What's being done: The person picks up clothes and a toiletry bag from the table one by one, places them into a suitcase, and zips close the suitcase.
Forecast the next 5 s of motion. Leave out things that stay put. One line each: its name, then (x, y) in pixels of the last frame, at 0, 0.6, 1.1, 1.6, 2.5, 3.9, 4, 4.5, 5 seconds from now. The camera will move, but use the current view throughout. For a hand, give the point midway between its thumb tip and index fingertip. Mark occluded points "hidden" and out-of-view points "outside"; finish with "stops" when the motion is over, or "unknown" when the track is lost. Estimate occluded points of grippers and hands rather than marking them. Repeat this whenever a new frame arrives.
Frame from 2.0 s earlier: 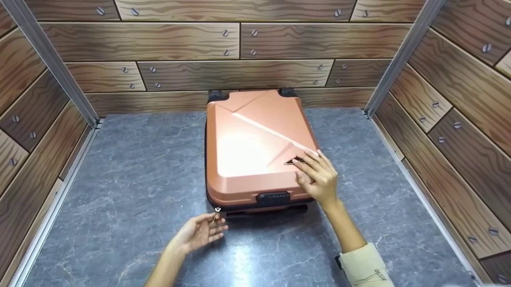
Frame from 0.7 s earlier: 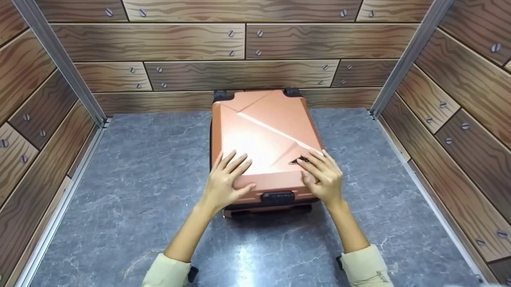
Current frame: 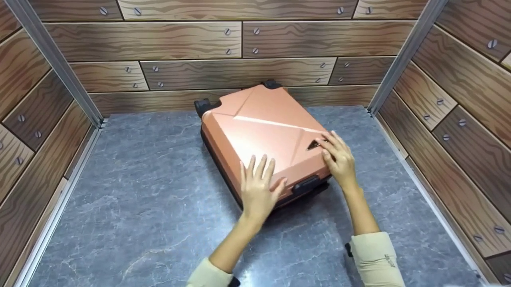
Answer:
left hand: (287, 172) (269, 155) (250, 136) (249, 137) (257, 151) (236, 148) (238, 149) (245, 155) (250, 161)
right hand: (326, 149) (308, 160) (280, 177) (282, 175) (306, 164) (303, 164) (306, 160) (313, 149) (332, 154)

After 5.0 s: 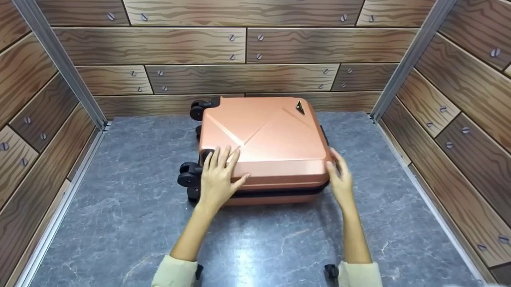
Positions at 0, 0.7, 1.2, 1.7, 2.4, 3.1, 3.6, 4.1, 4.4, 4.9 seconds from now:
left hand: (252, 166) (254, 170) (255, 171) (255, 169) (322, 167) stops
right hand: (334, 160) (335, 186) (336, 190) (336, 190) (335, 191) (335, 192) (334, 197) (332, 199) stops

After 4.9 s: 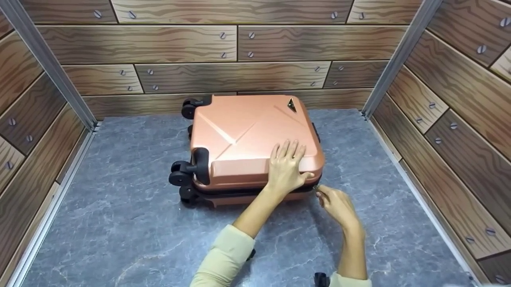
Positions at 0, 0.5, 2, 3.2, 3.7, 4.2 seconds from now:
right hand: (324, 199) (322, 197) (294, 202) (289, 204) (283, 205) (270, 206)

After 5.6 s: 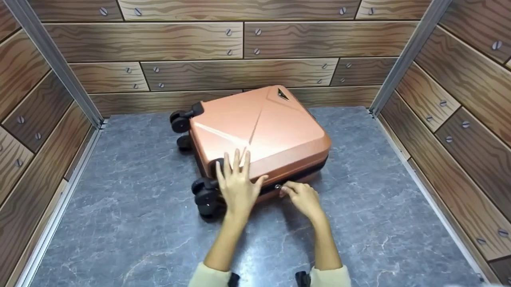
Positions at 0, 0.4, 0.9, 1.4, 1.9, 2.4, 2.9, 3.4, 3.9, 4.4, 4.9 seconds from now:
left hand: (266, 167) (274, 174) (254, 177) (257, 179) unknown
right hand: (288, 193) (296, 187) (296, 189) (296, 188) (300, 182) (300, 185) (298, 188) (296, 190) (294, 194) (291, 197) (288, 200)

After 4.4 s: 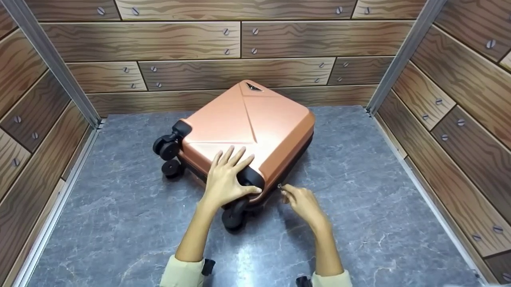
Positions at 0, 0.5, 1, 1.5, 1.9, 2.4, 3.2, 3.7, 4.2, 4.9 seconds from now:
right hand: (288, 195) (286, 199) (285, 202) (282, 206) (281, 208) (280, 207) (270, 214) (270, 212) (271, 212) (293, 199)

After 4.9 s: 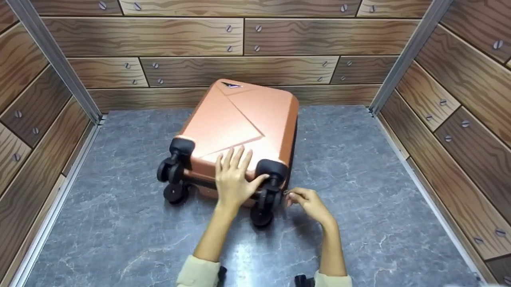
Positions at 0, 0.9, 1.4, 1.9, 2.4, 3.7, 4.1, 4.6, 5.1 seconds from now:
left hand: (267, 166) (266, 169) (265, 167) (266, 165) (266, 164) (247, 163) stops
right hand: (294, 198) (302, 189) (303, 189) (306, 194) (302, 197) (306, 194) (307, 196) (305, 197) (301, 198)

